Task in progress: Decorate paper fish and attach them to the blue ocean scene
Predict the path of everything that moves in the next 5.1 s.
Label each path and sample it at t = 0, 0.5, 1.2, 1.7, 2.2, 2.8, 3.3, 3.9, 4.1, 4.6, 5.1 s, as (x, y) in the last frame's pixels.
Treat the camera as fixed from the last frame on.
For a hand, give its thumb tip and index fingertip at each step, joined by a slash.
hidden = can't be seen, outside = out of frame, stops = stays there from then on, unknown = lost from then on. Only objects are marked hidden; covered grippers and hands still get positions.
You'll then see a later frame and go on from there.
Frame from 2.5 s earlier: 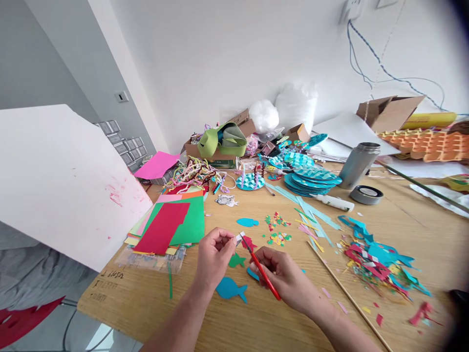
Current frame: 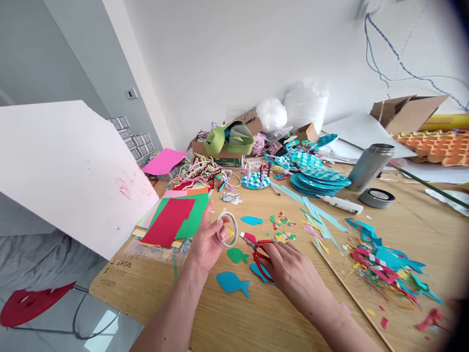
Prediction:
red-handled scissors: (262, 256) (259, 257) (260, 258) (268, 302) (287, 346) stops
white tape roll: (227, 229) (224, 225) (225, 224) (222, 223) (223, 232) (227, 235) (227, 236) (223, 239) (222, 236) (224, 235) (216, 226)
small white tape piece: hidden (239, 239) (241, 238) (234, 231) (234, 235) (236, 240) (237, 241) (236, 243) (236, 242) (239, 248) (240, 249)
left hand: (225, 222)/(216, 201) (241, 237)/(228, 206) (240, 235)/(227, 209) (234, 229)/(222, 210) (234, 234)/(226, 212) (236, 239)/(231, 217) (237, 241)/(233, 218) (233, 230)/(237, 221) (236, 242)/(236, 221) (240, 250)/(241, 226) (229, 237)/(231, 217)
right hand: (261, 253)/(260, 251) (262, 256)/(259, 255) (260, 256)/(259, 253) (269, 296)/(269, 299) (275, 301)/(273, 306) (240, 247)/(236, 241) (240, 247)/(236, 245) (239, 248)/(238, 247) (241, 243)/(240, 246) (245, 244)/(244, 251) (241, 252)/(246, 260)

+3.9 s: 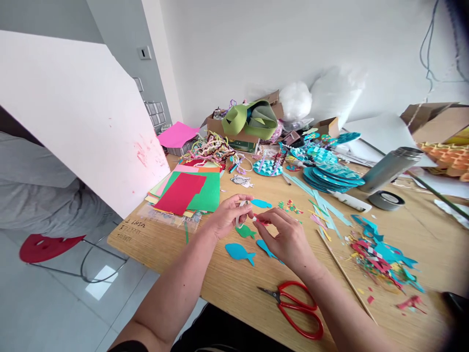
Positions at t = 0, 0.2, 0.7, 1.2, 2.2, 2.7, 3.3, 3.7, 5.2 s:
white tape roll: (241, 213) (241, 210) (242, 210) (234, 201) (214, 236) (215, 237) (214, 238) (215, 238) (221, 241)
small white tape piece: (254, 218) (254, 217) (256, 223) (256, 224) (237, 251) (236, 252) (235, 251) (236, 251) (239, 253)
left hand: (255, 206)/(255, 199) (256, 216)/(254, 199) (259, 224)/(259, 204) (247, 212)/(250, 195) (220, 257)/(236, 232) (218, 260)/(236, 235) (218, 261)/(235, 235) (219, 261)/(236, 237) (225, 262)/(239, 236)
right hand: (257, 222)/(255, 222) (260, 219)/(257, 221) (263, 220)/(260, 226) (257, 226)/(261, 234) (239, 251)/(238, 256) stops

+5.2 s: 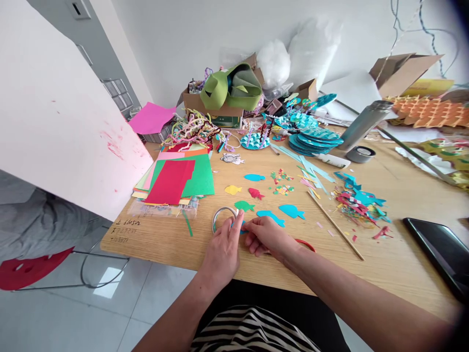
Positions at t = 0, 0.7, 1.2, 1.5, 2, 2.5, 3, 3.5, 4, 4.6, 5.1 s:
red-handled scissors: (302, 247) (302, 247) (302, 247) (302, 247) (302, 247) (302, 247) (302, 247) (305, 269) (308, 258) (307, 281) (304, 279)
white tape roll: (224, 221) (225, 222) (222, 220) (222, 221) (221, 222) (242, 232) (246, 232) (245, 229) (254, 247) (269, 243) (269, 244)
left hand: (231, 239)/(242, 212) (232, 239)/(244, 213) (229, 238)/(236, 209) (226, 240)/(232, 210) (228, 234)/(213, 209) (253, 251)/(243, 217) (258, 247)/(254, 216) (247, 236)/(245, 219) (241, 230)/(248, 218) (271, 251)/(269, 233) (272, 251)/(270, 234)
right hand: (244, 227)/(241, 232) (243, 224)/(246, 235) (256, 239)/(243, 231) (255, 236)/(242, 230) (251, 226)/(241, 223) (256, 219)/(253, 220) (271, 218)/(269, 227) (300, 247)/(289, 244) (313, 257)/(307, 260) (286, 278)/(298, 286) (283, 275)/(299, 287)

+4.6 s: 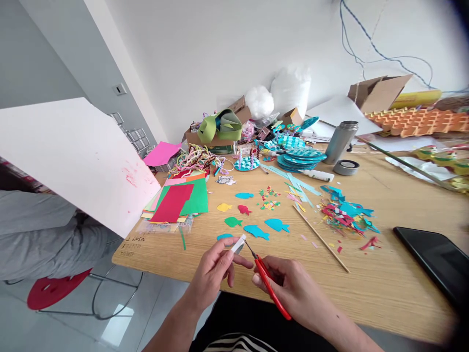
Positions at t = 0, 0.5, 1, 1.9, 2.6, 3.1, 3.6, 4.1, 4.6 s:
red-handled scissors: (267, 279) (265, 278) (265, 277) (270, 278) (274, 274) stops
white tape roll: (237, 246) (237, 248) (237, 249) (231, 236) (223, 231) (227, 232) (209, 231) (202, 234) (202, 234)
small white tape piece: hidden hidden hidden (243, 256) (239, 239) (243, 239) (255, 225) (254, 227) (253, 228)
left hand: (234, 251)/(241, 240) (235, 252)/(242, 241) (235, 252)/(244, 244) (247, 249)/(236, 219) (239, 233)/(224, 214) (242, 234)/(225, 214) (223, 230)/(207, 210) (215, 235)/(199, 215) (214, 236)/(201, 217)
right hand: (250, 277)/(265, 288) (248, 275)/(266, 289) (250, 273)/(271, 291) (265, 277)/(277, 285) (283, 275)/(282, 276) (245, 237)/(245, 245) (256, 226)/(259, 231) (256, 230)/(258, 233) (256, 232)/(258, 236)

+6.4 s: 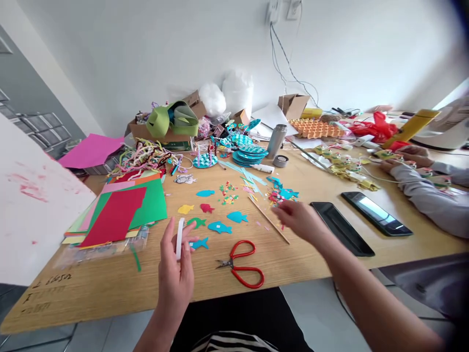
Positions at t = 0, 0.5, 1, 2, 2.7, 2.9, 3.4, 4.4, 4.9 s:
white tape roll: (180, 239) (194, 242) (196, 244) (183, 244) (182, 244) (182, 244) (183, 242) (180, 238) (181, 238)
black smartphone: (343, 229) hidden hidden (325, 251) (324, 248) (325, 248) (328, 245) (366, 240) (347, 230)
left hand: (189, 243)/(172, 219) (202, 246)/(188, 222) (202, 247)/(190, 224) (193, 246)/(177, 223) unknown

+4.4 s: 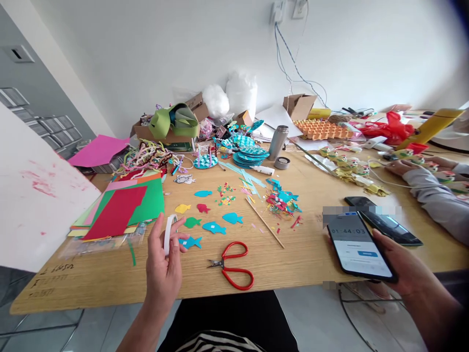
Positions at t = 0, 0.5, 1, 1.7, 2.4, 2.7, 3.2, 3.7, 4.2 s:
red-handled scissors: (232, 265) (232, 265) (232, 265) (232, 265) (232, 265) (231, 263) (228, 230) (223, 229) (223, 229)
white tape roll: (169, 235) (171, 235) (177, 222) (201, 209) (196, 207) (196, 208) (199, 209) stops
black smartphone: (359, 246) (340, 237) (312, 223) stops
left hand: (180, 238)/(163, 215) (180, 238)/(163, 216) (178, 230)/(167, 209) (212, 220)/(205, 192) (196, 208)/(197, 199) (197, 208)/(199, 201) (200, 210)/(203, 206) stops

